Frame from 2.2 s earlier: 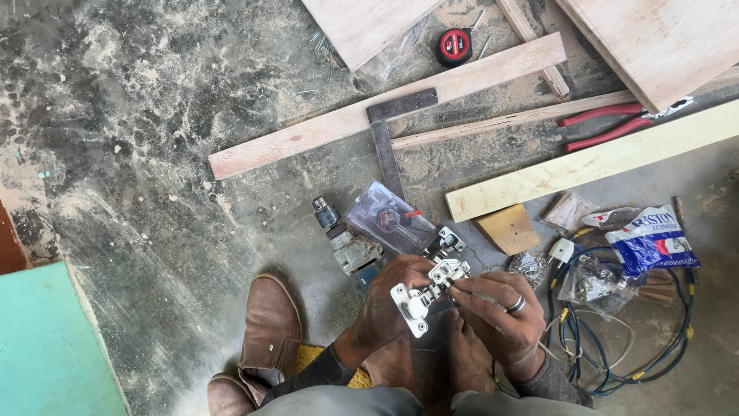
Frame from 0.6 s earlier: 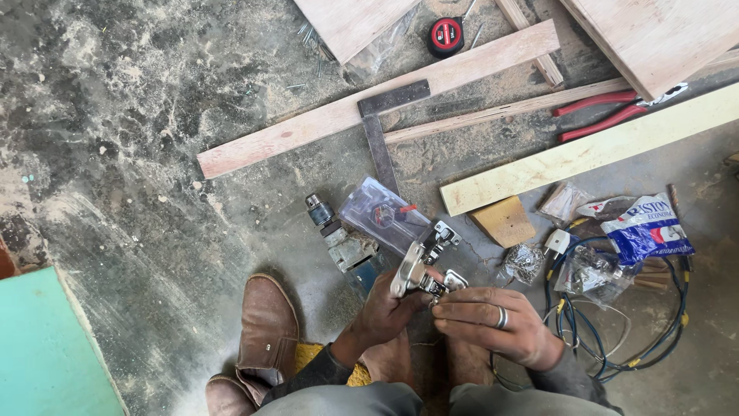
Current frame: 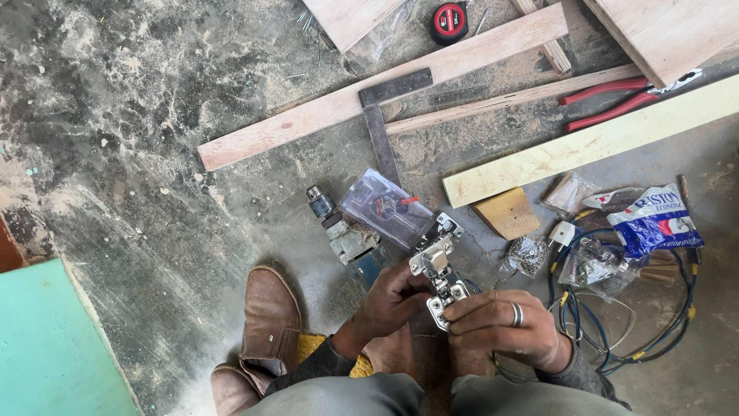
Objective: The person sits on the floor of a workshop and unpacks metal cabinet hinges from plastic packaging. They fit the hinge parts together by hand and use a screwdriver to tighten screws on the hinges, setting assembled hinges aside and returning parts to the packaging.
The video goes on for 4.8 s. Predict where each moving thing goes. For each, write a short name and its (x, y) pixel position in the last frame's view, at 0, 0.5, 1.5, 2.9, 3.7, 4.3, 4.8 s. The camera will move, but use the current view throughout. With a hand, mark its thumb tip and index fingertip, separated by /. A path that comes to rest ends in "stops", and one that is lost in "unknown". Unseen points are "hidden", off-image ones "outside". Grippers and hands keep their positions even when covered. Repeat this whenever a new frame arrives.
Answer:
metal cabinet hinge: (442, 281) (451, 262) (447, 252) (419, 240) (390, 264) (437, 289) (439, 288)
left hand: (436, 293)/(443, 260) (433, 278)/(450, 251) (434, 281)/(444, 253) (419, 262)/(437, 248) (406, 280)/(412, 239) (438, 342)/(427, 232) (467, 304)/(470, 253)
right hand: (465, 347)/(457, 335) (440, 312)/(465, 279) (446, 282)/(447, 258) (441, 285)/(442, 240) (417, 278)/(427, 251) (441, 301)/(442, 272) (439, 290)/(442, 272)

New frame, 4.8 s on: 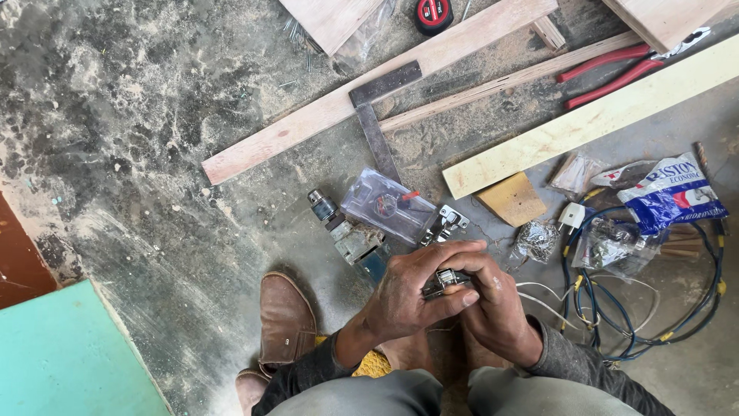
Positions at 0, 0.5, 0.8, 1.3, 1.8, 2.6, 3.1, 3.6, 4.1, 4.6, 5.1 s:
metal cabinet hinge: (447, 281) (438, 262) (449, 255) (449, 275) (450, 273) (451, 260) (456, 262) (466, 260) (484, 250) (483, 241) (484, 237)
orange-tipped boring bit: (396, 202) (396, 202) (396, 202) (396, 202) (396, 202) (396, 202) (396, 202) (396, 202) (396, 202) (396, 202) (377, 203)
left hand: (474, 296)/(474, 244) (463, 277)/(458, 234) (450, 271)/(450, 237) (442, 260)/(446, 243) (445, 262)/(446, 241) (432, 270)/(429, 247) (439, 271)/(438, 239) (437, 266)/(433, 250) (328, 210)/(312, 203) (419, 198)/(403, 175) (421, 181)/(419, 179)
right hand: (449, 283)/(450, 264) (446, 270)/(441, 249) (455, 261)/(453, 234) (454, 259)/(445, 231) (458, 260)/(449, 229) (481, 280)/(463, 236) (456, 284)/(456, 241) (467, 281)/(470, 241) (492, 268)/(474, 241) (489, 259)/(469, 241) (493, 264)/(469, 244)

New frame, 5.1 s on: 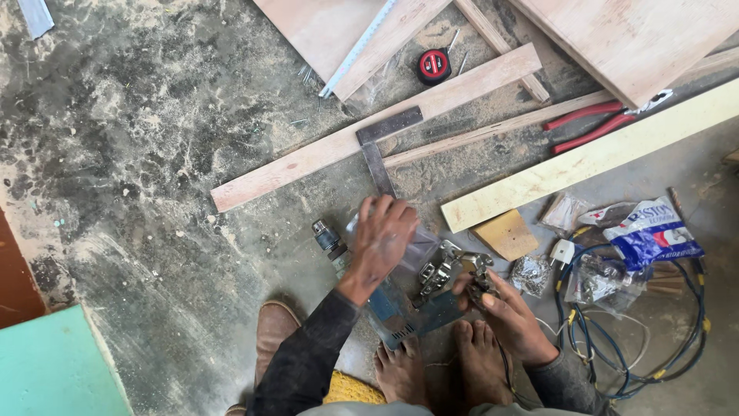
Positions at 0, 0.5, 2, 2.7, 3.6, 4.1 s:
metal cabinet hinge: (478, 272) (478, 265) (484, 280) (467, 291) (458, 290) (439, 317)
orange-tipped boring bit: (380, 234) (361, 235) (441, 298) (432, 293) (433, 286) (418, 299)
left hand: (418, 216)/(416, 214) (343, 259)/(345, 246) (453, 311)/(451, 279) (447, 297)/(438, 267) (442, 295)/(442, 258) (428, 301)/(428, 282)
right hand: (487, 298)/(463, 279) (468, 280)/(451, 275) (481, 299)/(462, 280) (463, 321)/(454, 279) (454, 314)/(439, 301) (431, 336)/(429, 299)

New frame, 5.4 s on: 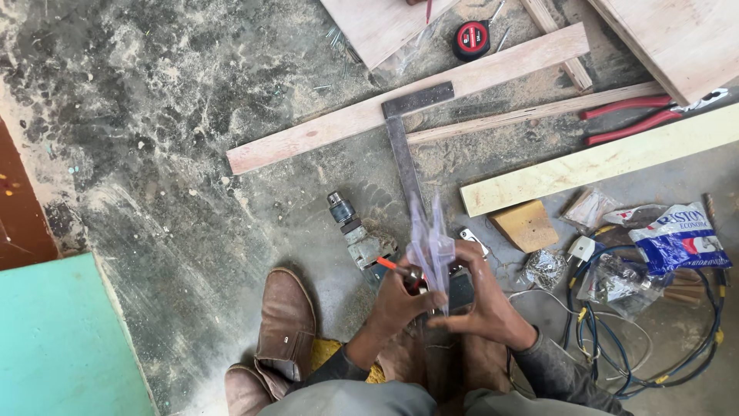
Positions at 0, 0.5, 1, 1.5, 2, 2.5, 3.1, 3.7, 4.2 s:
metal cabinet hinge: hidden hidden (415, 300) (416, 285) (451, 280) (451, 274) (461, 290) (471, 296) (464, 293)
orange-tipped boring bit: (401, 272) (405, 281) (401, 267) (386, 255) (421, 294) (402, 270) (409, 274) (424, 280) (416, 282)
clear plastic case: (431, 252) (466, 309) (453, 264) (378, 201) stops
left hand: (451, 294)/(438, 254) (437, 320)/(455, 273) (437, 284)/(446, 261) (400, 260)/(407, 233) (430, 289)/(432, 264) (398, 262)/(410, 244) (421, 279)/(416, 236) (436, 293)/(434, 272) (430, 297)/(431, 276)
right hand: (432, 326)/(449, 247) (482, 262)/(469, 268) (477, 241)/(476, 240) (518, 240)/(517, 238) (441, 293)/(448, 272) (445, 285)/(459, 285) (429, 297)/(459, 299) (444, 296)/(473, 299) (446, 306)/(467, 299)

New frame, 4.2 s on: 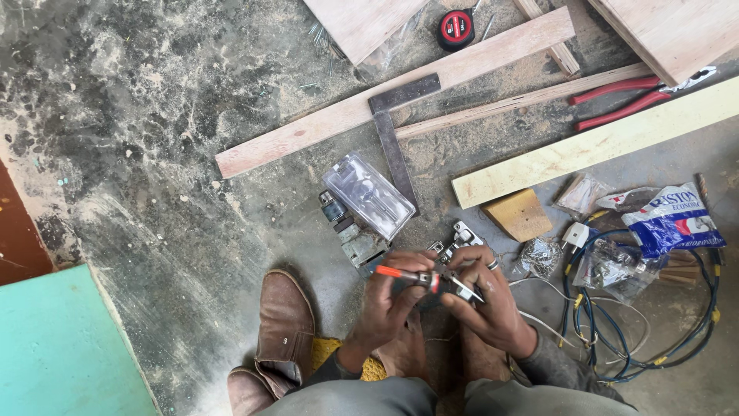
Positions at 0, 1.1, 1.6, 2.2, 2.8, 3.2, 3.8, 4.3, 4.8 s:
metal cabinet hinge: (460, 285) (447, 276) (459, 292) (457, 287) (456, 282) (440, 269) (440, 277) (419, 296) (459, 293)
orange-tipped boring bit: (411, 276) (437, 296) (442, 307) (456, 334) (431, 287) (434, 285) (424, 278) (398, 258) (393, 264)
left hand: (425, 291)/(426, 270) (438, 311)/(448, 299) (439, 322)/(452, 315) (453, 352)/(471, 350) (437, 301)/(448, 293) (433, 294)/(431, 275) (425, 284)/(428, 273) (393, 252)/(406, 250) (390, 266)/(402, 260)
right hand: (443, 299)/(463, 291) (469, 306)/(475, 296) (465, 321)/(466, 311) (494, 372)/(462, 358) (491, 293)/(482, 286) (449, 305)/(457, 285) (446, 303)/(454, 277) (426, 316)/(431, 273) (451, 300)/(453, 281)

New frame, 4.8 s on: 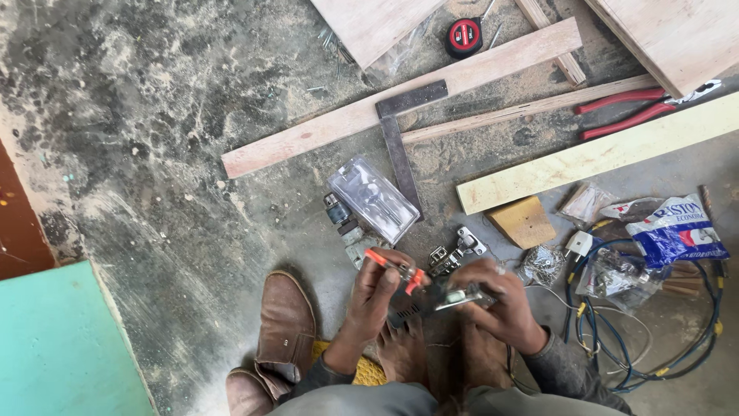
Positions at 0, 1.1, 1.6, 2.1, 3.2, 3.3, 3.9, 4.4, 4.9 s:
metal cabinet hinge: (461, 298) (463, 280) (459, 285) (457, 285) (458, 284) (457, 284) (457, 285) (455, 287) (494, 254)
orange-tipped boring bit: (396, 268) (427, 279) (431, 284) (432, 285) (431, 282) (431, 282) (431, 283) (428, 282) (410, 278)
left hand: (393, 270)/(405, 264) (430, 286)/(430, 284) (437, 292)/(432, 291) (439, 294)/(431, 295) (439, 291)/(433, 293) (439, 291)/(433, 294) (438, 292)/(435, 294) (434, 290)/(431, 291) (410, 280)/(417, 283)
right hand: (453, 306)/(455, 287) (462, 295)/(470, 279) (462, 295)/(468, 286) (460, 295)/(467, 285) (461, 295)/(467, 282) (461, 296)/(466, 282) (460, 296)/(467, 283) (459, 301)/(464, 283) (494, 271)/(494, 257)

